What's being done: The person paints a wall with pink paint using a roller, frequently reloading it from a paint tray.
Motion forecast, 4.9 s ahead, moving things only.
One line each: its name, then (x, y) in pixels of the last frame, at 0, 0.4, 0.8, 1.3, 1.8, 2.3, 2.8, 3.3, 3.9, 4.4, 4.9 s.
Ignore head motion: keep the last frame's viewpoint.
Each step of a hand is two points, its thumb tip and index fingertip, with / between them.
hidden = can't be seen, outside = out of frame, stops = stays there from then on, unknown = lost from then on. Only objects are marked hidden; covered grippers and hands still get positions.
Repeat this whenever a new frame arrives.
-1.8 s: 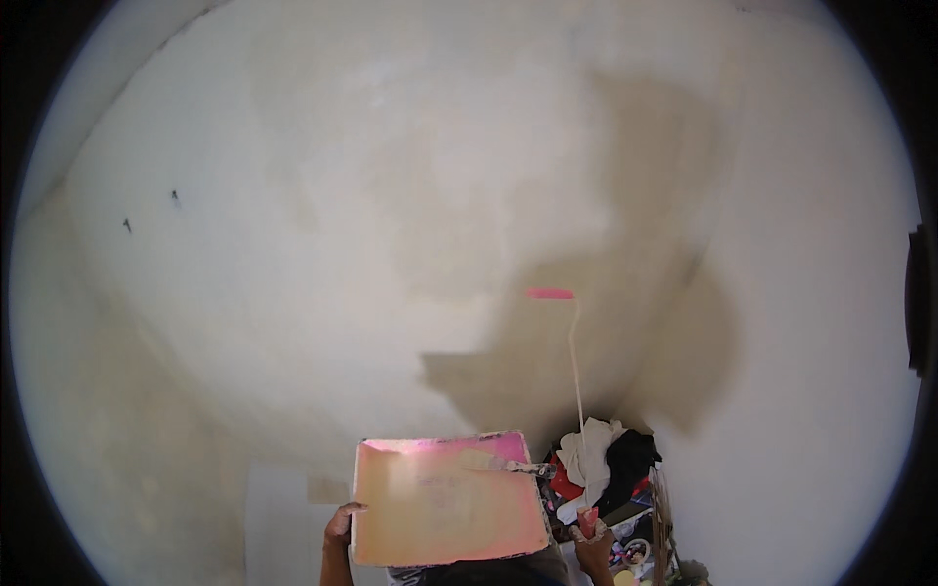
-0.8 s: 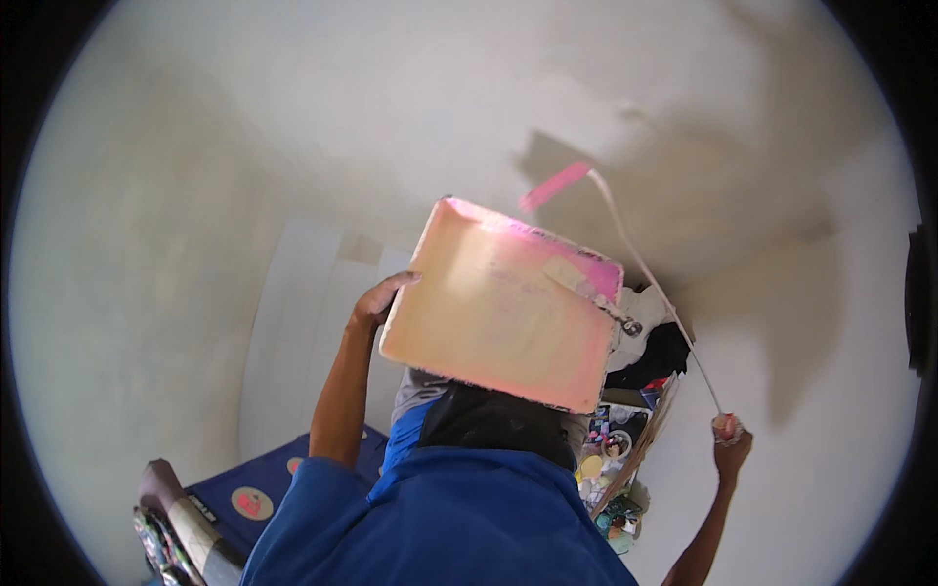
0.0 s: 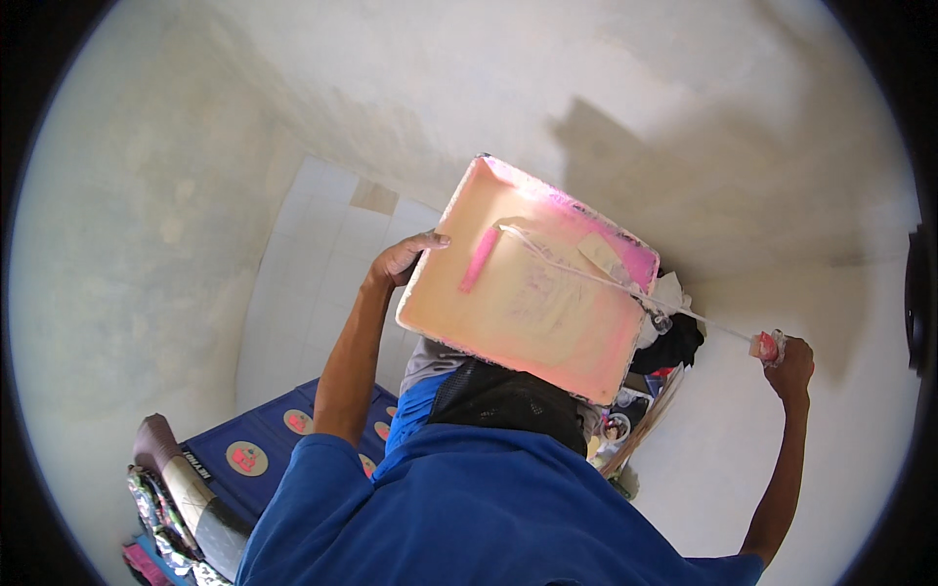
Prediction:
long-handled pink paint roller: (616, 286) (643, 297) (668, 326) (646, 323) (649, 331) (683, 320) (866, 233) hidden (876, 152) (831, 168) (831, 168)
left hand: (447, 240)/(459, 240) (443, 240)/(457, 243) (445, 235)/(456, 233) (442, 235)/(454, 237) (443, 232)/(455, 235) (433, 235)/(453, 236) (425, 232)/(442, 236) (430, 233)/(447, 234) (428, 229)/(443, 232) stops
right hand: (767, 352)/(776, 351) (792, 378)/(804, 367) (804, 420)/(815, 416) (781, 412)/(792, 402) (773, 422)/(781, 420) (744, 449)/(751, 454) (796, 335)/(793, 336) (858, 226)/(855, 232) (812, 221)/(811, 230) (760, 256)/(761, 257) (757, 250)/(758, 257)

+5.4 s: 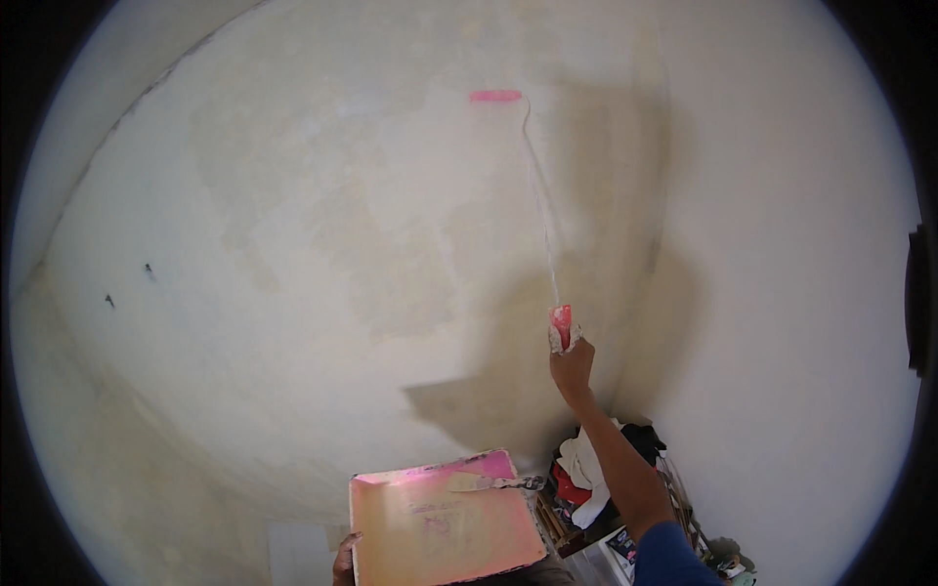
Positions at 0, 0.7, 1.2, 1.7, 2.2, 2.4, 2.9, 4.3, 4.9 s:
long-handled pink paint roller: (545, 220) (543, 147) (539, 164) (542, 230) (550, 137) (550, 115) (554, 136) (541, 257) (547, 319)
right hand: (557, 329)/(564, 336) (562, 254)/(571, 256) (555, 281)/(564, 279) (559, 340)/(564, 341) (568, 239)/(574, 243) (568, 221)/(578, 224) (581, 244)/(588, 248) (562, 380)/(567, 371) (567, 438)/(574, 430)

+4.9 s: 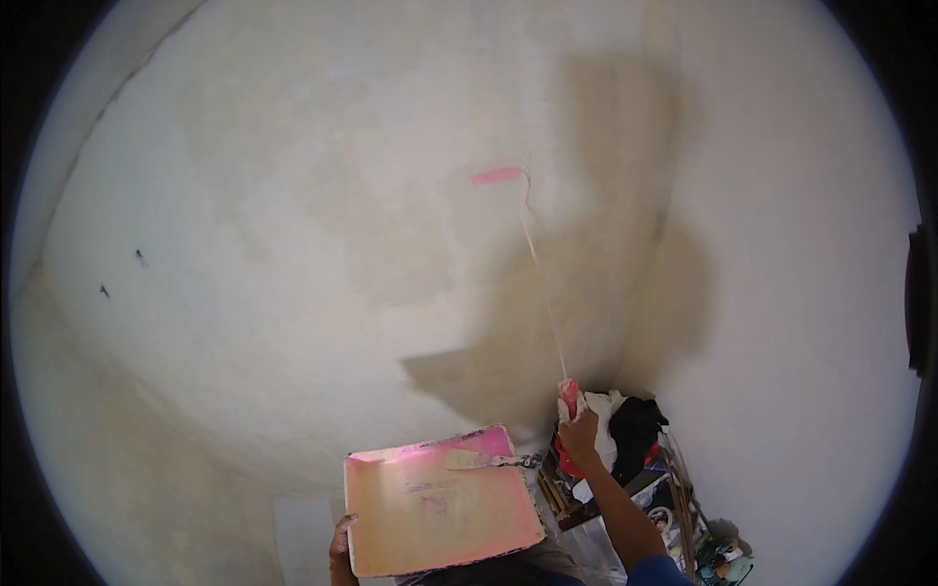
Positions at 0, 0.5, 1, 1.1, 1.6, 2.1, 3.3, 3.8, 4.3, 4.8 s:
long-handled pink paint roller: (542, 289) (583, 267) (584, 144) (584, 142) (577, 178) (588, 35) (517, 264) (507, 248) (512, 237) (487, 168)
right hand: (564, 414)/(571, 406) (594, 380)/(600, 376) (610, 269)/(617, 264) (609, 267)/(617, 263) (603, 295)/(611, 297) (614, 114)/(622, 117) (544, 387)/(548, 379) (528, 381)/(534, 365) (534, 377)/(546, 362) (516, 317)/(524, 303)

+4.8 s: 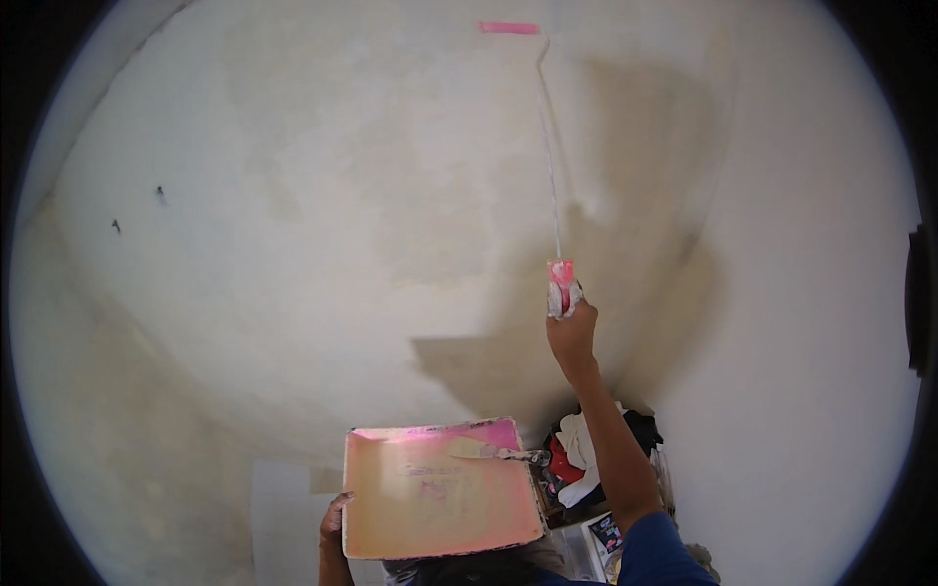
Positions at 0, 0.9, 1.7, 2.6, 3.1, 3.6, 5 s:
long-handled pink paint roller: (550, 164) (553, 302) (559, 283) (535, 339) (535, 355) (588, 361) (562, 446)
left hand: (350, 495)/(363, 493) (356, 507)/(367, 500) (362, 511)/(370, 507) (360, 511)/(371, 502) (359, 513)/(372, 502) (356, 512)/(368, 502) (355, 516)/(369, 513)
right hand: (554, 312)/(563, 300) (554, 416)/(556, 416) (561, 400)/(564, 386) (541, 436)/(545, 428) (536, 454)/(542, 447) (586, 457)/(589, 449) (576, 516)/(585, 513)

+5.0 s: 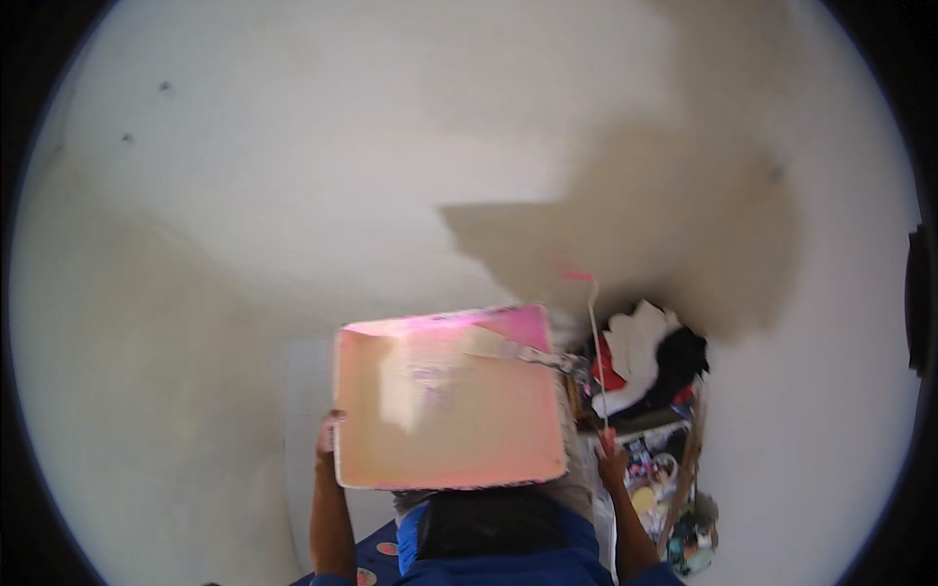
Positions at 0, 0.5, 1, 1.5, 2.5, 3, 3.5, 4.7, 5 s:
long-handled pink paint roller: (598, 359) hidden hidden hidden hidden (600, 333) (639, 306) (568, 414) (575, 424)
left hand: (341, 413)/(358, 411) (356, 411)/(373, 407) (363, 404)/(378, 401) (380, 436)/(379, 400) (378, 455)/(387, 433) (369, 469)/(383, 451) (371, 475)/(382, 446) stops

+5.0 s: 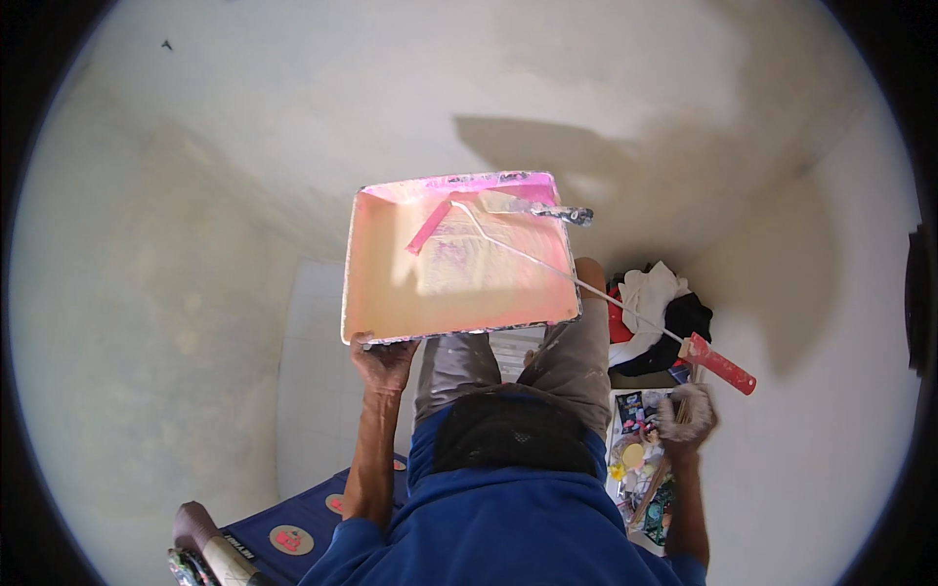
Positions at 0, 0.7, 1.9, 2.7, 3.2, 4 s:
long-handled pink paint roller: (575, 281) (567, 283) (534, 267) (532, 293) (533, 293) (586, 308)
right hand: (658, 398)/(677, 379) (557, 293)/(546, 289) (565, 280)/(547, 279) (567, 297)/(554, 300) (585, 295)/(578, 294) (620, 314)/(614, 318)

